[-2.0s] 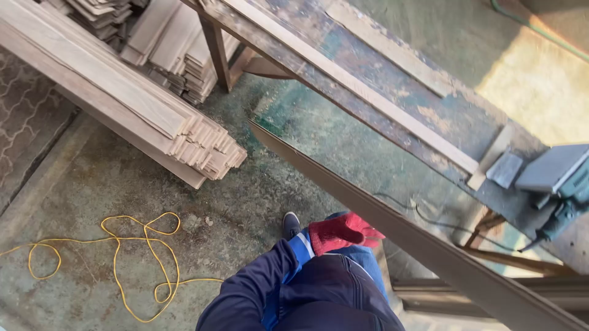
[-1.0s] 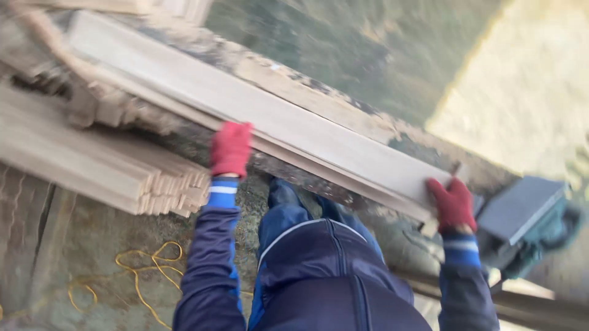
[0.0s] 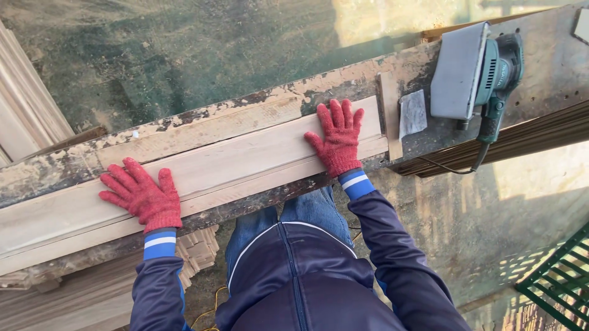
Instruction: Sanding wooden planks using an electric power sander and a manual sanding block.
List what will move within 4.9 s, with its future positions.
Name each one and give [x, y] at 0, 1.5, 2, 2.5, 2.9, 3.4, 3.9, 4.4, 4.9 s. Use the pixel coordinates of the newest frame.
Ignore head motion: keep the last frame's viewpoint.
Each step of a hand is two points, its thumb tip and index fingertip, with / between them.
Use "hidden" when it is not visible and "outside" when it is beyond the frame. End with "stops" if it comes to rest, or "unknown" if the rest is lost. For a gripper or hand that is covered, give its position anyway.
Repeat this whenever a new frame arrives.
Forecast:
long pale wooden plank: [179, 179] [91, 203] stops
teal electric power sander: [480, 81] [476, 92] [420, 177] [167, 229] [122, 216] [79, 228] outside outside outside
left hand: [166, 169]/[126, 158] [271, 185]/[255, 175] [296, 283]/[293, 256] [206, 256]/[231, 218] [161, 192]/[183, 165] [111, 208]/[152, 176] outside/[41, 203] outside outside
right hand: [304, 134]/[319, 104] [490, 117]/[471, 107] [448, 205]/[449, 192] [235, 219]/[223, 186] [160, 224]/[150, 201] [102, 236]/[101, 218] outside outside outside

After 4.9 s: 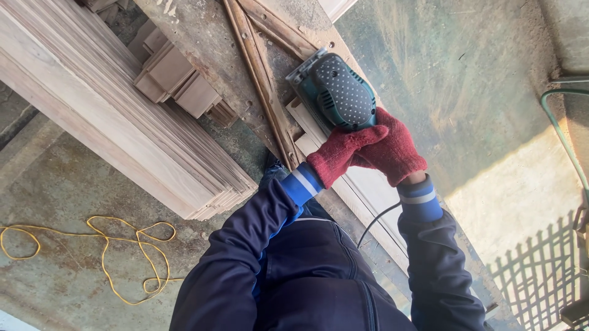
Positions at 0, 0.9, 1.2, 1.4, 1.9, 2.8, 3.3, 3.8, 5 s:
teal electric power sander: [336, 92] [389, 179] [418, 219] [434, 246] [419, 227] [326, 98] [371, 158] [430, 238] [364, 157]
left hand: [385, 128]/[379, 119] [430, 216]/[417, 202] [458, 260]/[439, 243] [469, 291]/[450, 273] [459, 273]/[441, 253] [373, 131]/[365, 121] [413, 194]/[402, 181] [468, 286]/[456, 272] [416, 190]/[393, 174]
right hand: [357, 132]/[360, 118] [404, 220]/[406, 207] [429, 256]/[434, 246] [440, 281]/[448, 272] [429, 266]/[437, 257] [345, 138]/[347, 127] [395, 197]/[395, 185] [440, 276]/[445, 267] [382, 196]/[385, 187]

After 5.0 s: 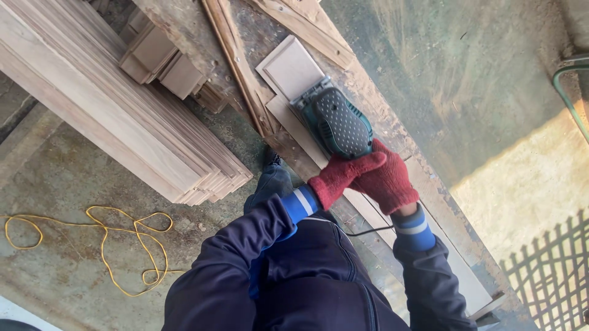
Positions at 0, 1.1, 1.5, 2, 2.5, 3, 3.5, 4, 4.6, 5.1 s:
teal electric power sander: [336, 120] [405, 176] [450, 251] [451, 254] [398, 188] [349, 126] [420, 201] [472, 283] [466, 262] [415, 192]
left hand: [390, 151]/[371, 142] [473, 225]/[431, 201] [494, 297]/[471, 279] [495, 301]/[470, 283] [453, 222]/[421, 202] [366, 147]/[368, 146] [457, 236]/[437, 217] [507, 330]/[495, 319] [506, 309]/[492, 291] [469, 237]/[439, 215]
right hand: [352, 157]/[358, 149] [409, 212]/[416, 200] [456, 282]/[460, 279] [458, 292]/[465, 285] [417, 226]/[418, 216] [374, 161]/[370, 152] [431, 241]/[435, 219] [474, 315]/[481, 305] [474, 301]/[480, 289] [428, 226]/[430, 221]

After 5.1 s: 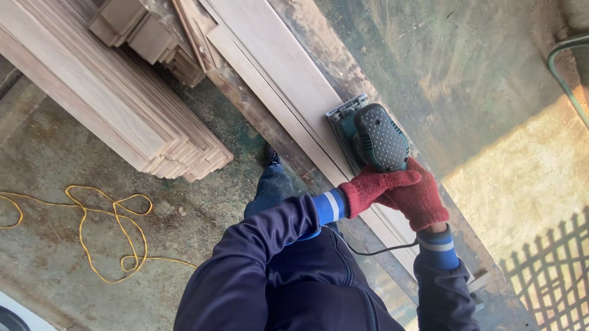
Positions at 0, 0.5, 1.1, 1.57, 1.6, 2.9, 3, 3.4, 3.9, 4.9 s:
teal electric power sander: [371, 138] [275, 10] outside [375, 128] [382, 138] [426, 225] [417, 216] [440, 243] [495, 301] [462, 262]
left hand: [422, 177]/[401, 167] [322, 15]/[320, 32] [293, 11]/[308, 13] [422, 161]/[402, 153] [434, 174]/[409, 163] [442, 259]/[424, 247] [435, 244]/[417, 237] [453, 277]/[438, 267] outside [488, 305]/[457, 281]
right hand: [383, 174]/[388, 171] [309, 36]/[306, 43] [296, 55]/[304, 53] [388, 164]/[391, 160] [395, 174]/[398, 170] [432, 255]/[425, 245] [417, 249]/[413, 242] [433, 274]/[434, 269] [469, 321]/[473, 319] [465, 295]/[455, 288]

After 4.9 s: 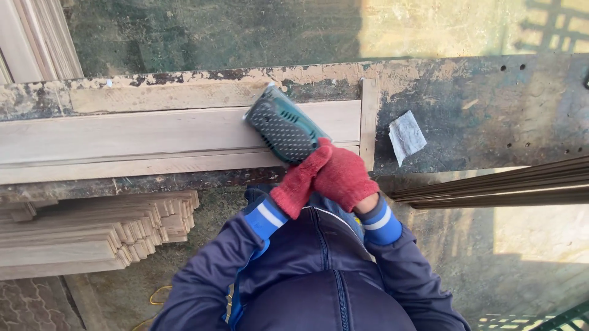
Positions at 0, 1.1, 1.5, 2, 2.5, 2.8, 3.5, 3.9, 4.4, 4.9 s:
teal electric power sander: [285, 127] [259, 133] [145, 135] [154, 130] [301, 133] [369, 133] [241, 120] [129, 131] outside outside
left hand: [333, 142]/[324, 139] [278, 176]/[301, 161] [183, 165]/[201, 152] [199, 148]/[213, 141] [335, 172]/[346, 163] [390, 178]/[399, 174] [260, 131]/[294, 115] [143, 129]/[183, 125] outside/[12, 110] outside
right hand: [312, 155]/[319, 151] [270, 185]/[291, 169] [157, 171]/[177, 159] [173, 156]/[188, 145] [312, 181]/[323, 161] [375, 180]/[391, 169] [295, 137]/[284, 111] [160, 149]/[159, 129] [5, 137]/[13, 124] outside

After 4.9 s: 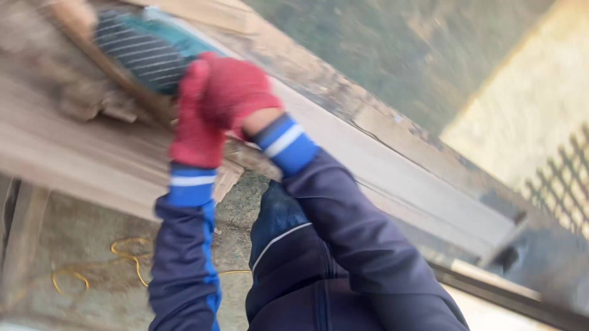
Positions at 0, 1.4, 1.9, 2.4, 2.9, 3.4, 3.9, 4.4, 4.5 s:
teal electric power sander: [152, 53] [490, 233] [514, 250] [464, 214] [483, 232] [504, 249] [438, 197] [491, 226] [507, 233]
left hand: [201, 75]/[204, 63] [546, 273]/[500, 249] [552, 302]/[519, 285] [503, 263]/[471, 243] [512, 279]/[480, 268] [523, 300]/[488, 288] [485, 233]/[453, 227] [551, 267]/[515, 256] [557, 277]/[533, 265]
right hand: [188, 80]/[200, 85] [501, 272]/[497, 255] [496, 279]/[504, 272] [480, 253]/[464, 241] [469, 266]/[459, 255] [465, 275]/[460, 266] [446, 234]/[446, 227] [501, 257]/[500, 247] [503, 271]/[514, 254]

